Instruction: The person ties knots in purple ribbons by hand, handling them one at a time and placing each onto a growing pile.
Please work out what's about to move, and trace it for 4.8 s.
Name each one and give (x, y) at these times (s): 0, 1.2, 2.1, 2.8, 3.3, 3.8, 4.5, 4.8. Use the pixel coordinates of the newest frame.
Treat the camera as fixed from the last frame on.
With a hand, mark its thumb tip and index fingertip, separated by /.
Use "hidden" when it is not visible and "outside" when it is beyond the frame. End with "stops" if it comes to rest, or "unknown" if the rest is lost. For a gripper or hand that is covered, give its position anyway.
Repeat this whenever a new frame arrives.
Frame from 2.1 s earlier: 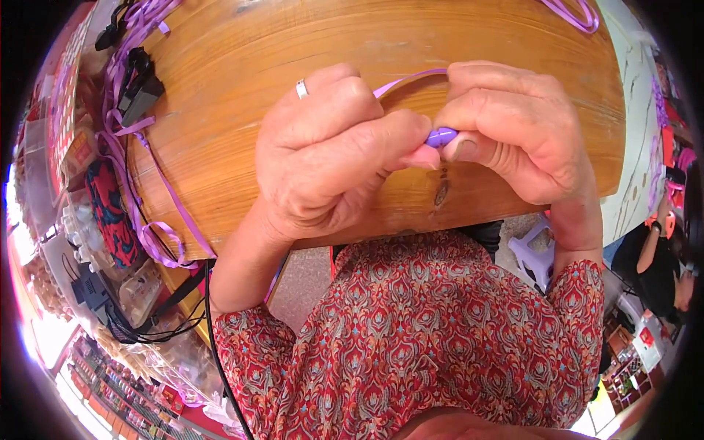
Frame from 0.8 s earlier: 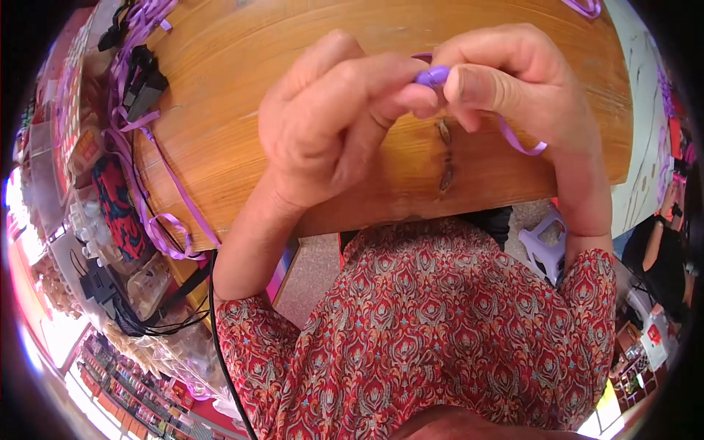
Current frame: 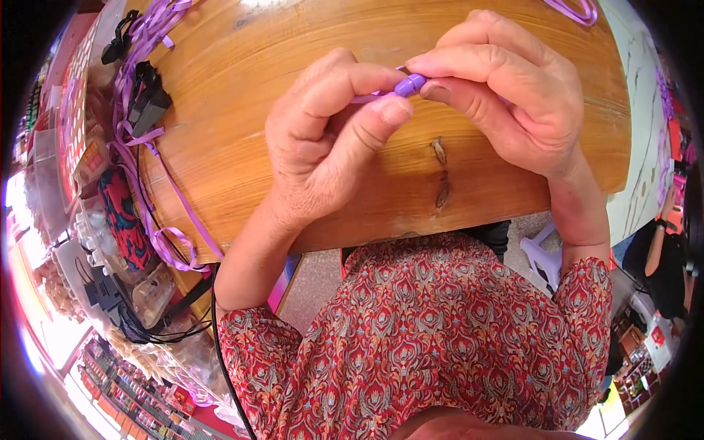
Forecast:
purple ribbon with clasp: (410, 85) (403, 108) (439, 145) (403, 90) (394, 74) (443, 2) outside outside
left hand: (404, 102)/(401, 86) (414, 127)/(408, 106) (429, 171)/(407, 154) (387, 95)/(397, 127) (350, 76)/(391, 95) (341, 66)/(326, 25) (393, 88)/(387, 68) (403, 106)/(398, 97)
right hand: (451, 88)/(442, 51) (431, 116)/(414, 76) (440, 169)/(446, 142) (441, 100)/(417, 63) (471, 89)/(469, 80) (522, 2)/outside unknown

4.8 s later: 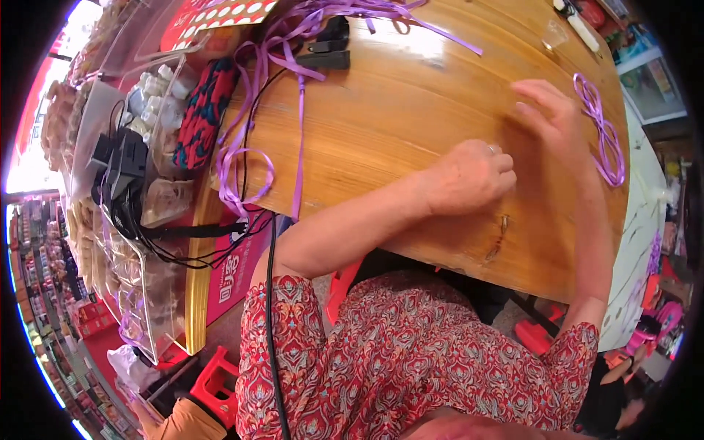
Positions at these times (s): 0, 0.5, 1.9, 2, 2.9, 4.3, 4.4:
purple ribbon with clasp: (236, 176) (236, 176) (592, 26) (580, 55) (543, 186) (580, 209) (592, 210)
left hand: (499, 187)/(498, 180) (528, 196)/(544, 190) (504, 194)/(503, 187) (505, 194)/(506, 186) (440, 53)/(410, 37) (561, 223)/(558, 224) (560, 210)/(557, 215)
right hand: (523, 106)/(519, 88) (283, 113)/(280, 103) unknown

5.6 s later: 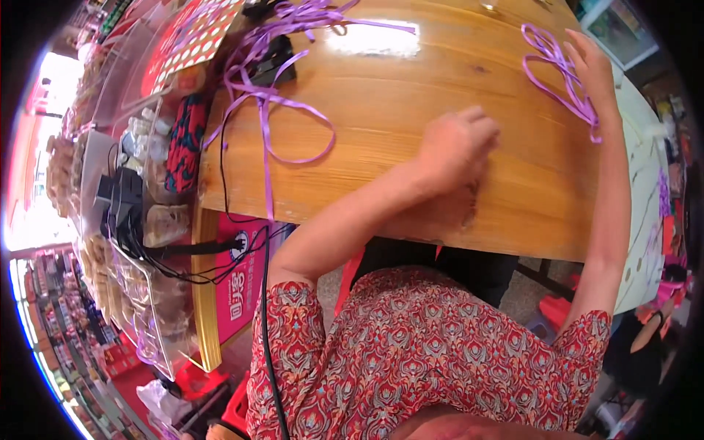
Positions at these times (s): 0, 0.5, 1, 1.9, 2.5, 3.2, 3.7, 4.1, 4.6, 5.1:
purple ribbon with clasp: (308, 110) (308, 110) (308, 110) (330, 138) (455, 46) (467, 75) (470, 83) (486, 98) (484, 119) (500, 123)
left hand: (490, 142)/(487, 137) (503, 170)/(518, 155) (506, 171)/(522, 161) (500, 156)/(511, 143) (510, 127)/(510, 90) (329, 42)/(356, 31) (277, 53)/(301, 45) (310, 29)/(333, 34) (456, 82)/(466, 90) (484, 116)/(493, 110)
right hand: (568, 42)/(568, 30) (303, 137)/(301, 124) (331, 122)/(333, 122) (333, 156)/(328, 139) (546, 53)/(524, 39) (603, 108)/(599, 99) (638, 137)/(640, 135) (647, 160)/(647, 163) (556, 106)/(532, 90) (532, 127)/(514, 105)

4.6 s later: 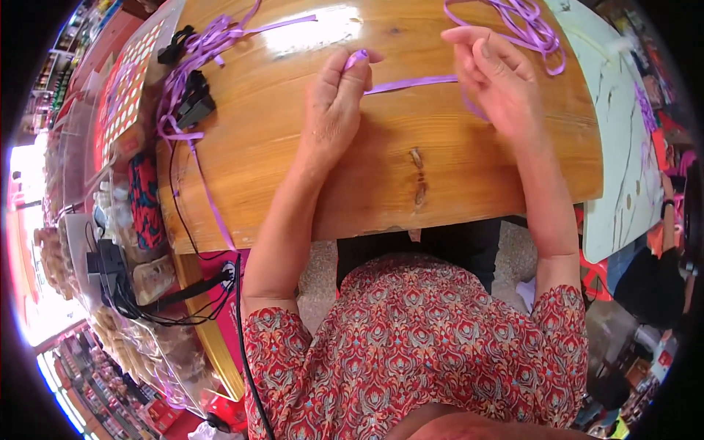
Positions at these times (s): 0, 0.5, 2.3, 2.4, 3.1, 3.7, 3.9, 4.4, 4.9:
purple ribbon with clasp: (409, 84) (426, 81) (389, 134) (385, 142) (301, 198) (308, 304) (233, 363) (171, 379) (149, 349)
purple ribbon with clasp: (209, 196) (209, 196) (209, 196) (209, 196) (208, 172) (229, 145) (225, 144) (209, 167) (258, 149)
left hand: (358, 57)/(374, 61) (400, 82)/(411, 71) (326, 87)/(362, 101) (317, 101)/(356, 113) (278, 212)/(302, 204) (308, 306)/(321, 312) (234, 367)/(247, 365) (141, 368)/(134, 374) (142, 364)/(142, 364)
right hand: (482, 42)/(450, 34) (452, 76)/(426, 58) (280, 29)/(271, 22) (267, 38)/(258, 33) (209, 103)/(207, 98) (260, 68)/(264, 64) (260, 74)/(261, 69) (259, 46)/(255, 44) outside

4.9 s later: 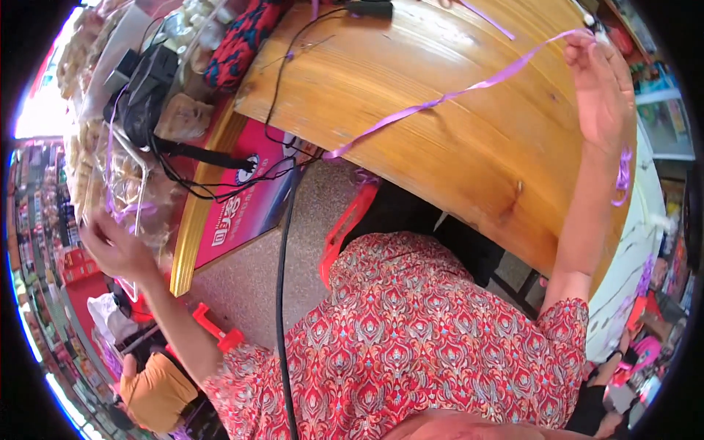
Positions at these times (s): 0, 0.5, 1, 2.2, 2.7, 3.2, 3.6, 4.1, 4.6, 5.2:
purple ribbon with clasp: (462, 92) (484, 114) (574, 152) (580, 131) (577, 138) (522, 194) (574, 148) stops
left hand: (100, 217)/(99, 217) (420, 235)/(419, 222) (557, 152)/(554, 154) (568, 140)/(568, 132) (567, 140)/(568, 137) (558, 145)/(554, 144) (563, 146)/(557, 144) (565, 145)/(562, 141) (571, 144)/(569, 139) (569, 143)/(568, 137)
right hand: (598, 52)/(586, 32) (572, 126)/(563, 108) (583, 158)/(584, 151) (570, 146)/(576, 129) (568, 149)/(569, 134) (580, 140)/(587, 135) (580, 155)/(588, 147) (587, 151)/(588, 147) (576, 153)/(574, 147) (578, 158)/(583, 149)

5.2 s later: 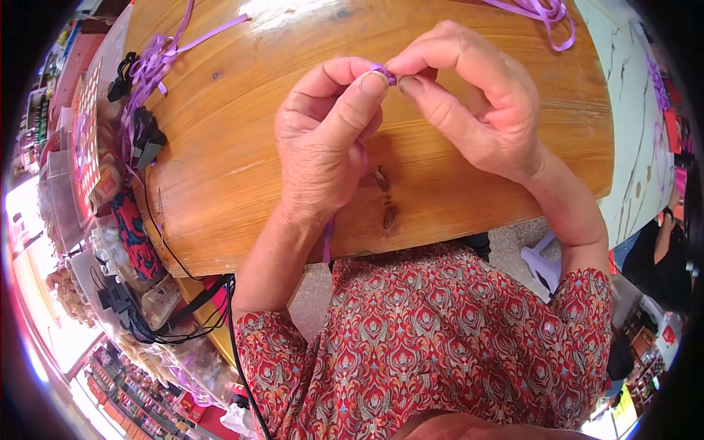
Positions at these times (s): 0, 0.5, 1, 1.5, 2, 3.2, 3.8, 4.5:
purple ribbon with clasp: (384, 75) (393, 82) (403, 84) (402, 80) (405, 84) (397, 54) (341, 142) (339, 85)
left hand: (376, 82)/(374, 70) (385, 89)/(389, 82) (392, 99)/(391, 79) (387, 98)/(389, 82) (386, 98)/(391, 89) (376, 80)/(378, 74) (99, 15)/outside (148, 101)/(115, 107)
right hand: (416, 82)/(406, 65) (419, 83)/(420, 77) (423, 73)/(419, 67) (431, 62)/(414, 49) (424, 87)/(419, 75) (414, 101)/(397, 54) (472, 175)/(450, 165) (511, 69)/(492, 60)

